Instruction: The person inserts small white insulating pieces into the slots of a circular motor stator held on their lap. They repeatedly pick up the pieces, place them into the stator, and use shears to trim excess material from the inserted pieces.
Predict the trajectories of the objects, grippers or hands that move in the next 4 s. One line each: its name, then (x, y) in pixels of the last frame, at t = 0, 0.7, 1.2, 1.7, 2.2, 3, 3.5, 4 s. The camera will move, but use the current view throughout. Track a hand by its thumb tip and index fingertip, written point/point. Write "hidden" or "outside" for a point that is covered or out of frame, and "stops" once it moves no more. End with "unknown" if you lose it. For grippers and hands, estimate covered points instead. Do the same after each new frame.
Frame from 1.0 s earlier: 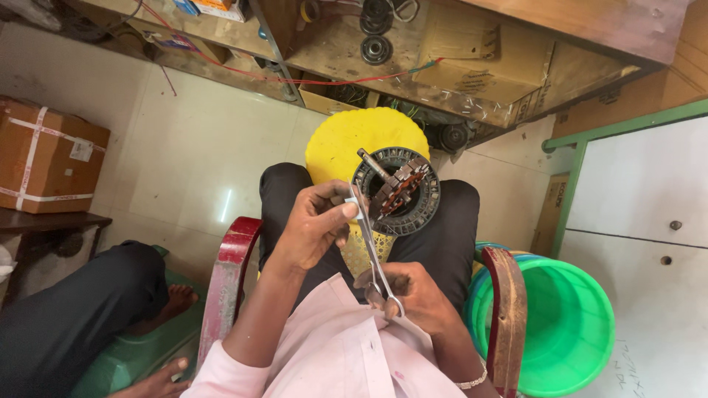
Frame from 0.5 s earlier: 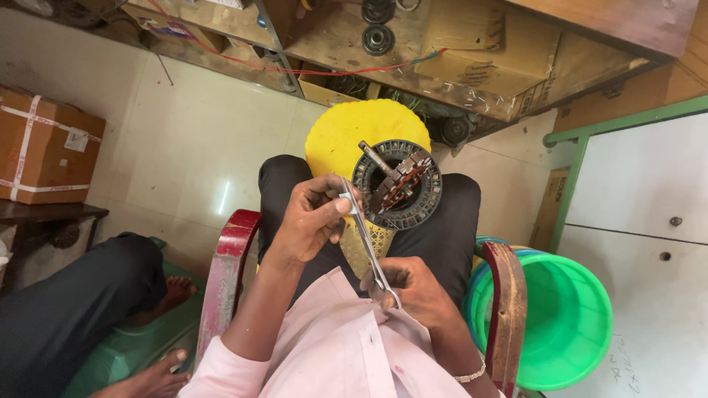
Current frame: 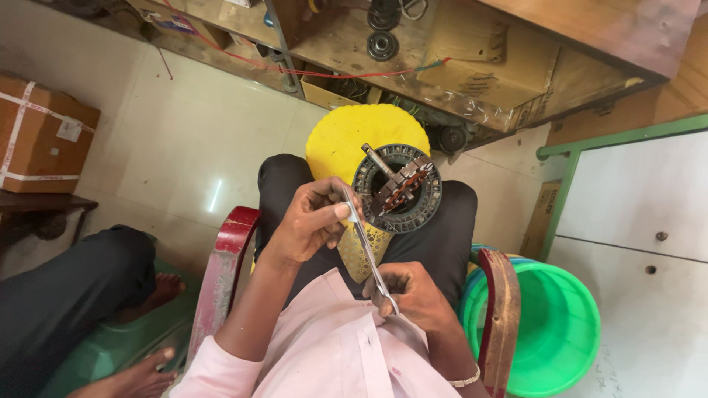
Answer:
metal scissors: (368, 254) (628, 55) (624, 12) stops
small white insulating piece: (351, 211) (351, 211) (363, 217) (400, 249) (404, 243) (385, 269) (401, 207) (398, 183)
left hand: (345, 209)/(349, 201) (341, 209)/(345, 205) (361, 216)/(356, 196) (392, 253)/(390, 243) (398, 248)/(393, 246) (391, 272)/(377, 271) (380, 209)/(376, 192) (383, 197)/(387, 169)
right hand: (375, 313)/(370, 294) (611, 103)/(657, 81) (475, 172)/(471, 155) (406, 258)/(407, 253) (411, 245)/(414, 238) (385, 277)/(393, 267) (404, 216)/(407, 217) (399, 187)/(404, 184)

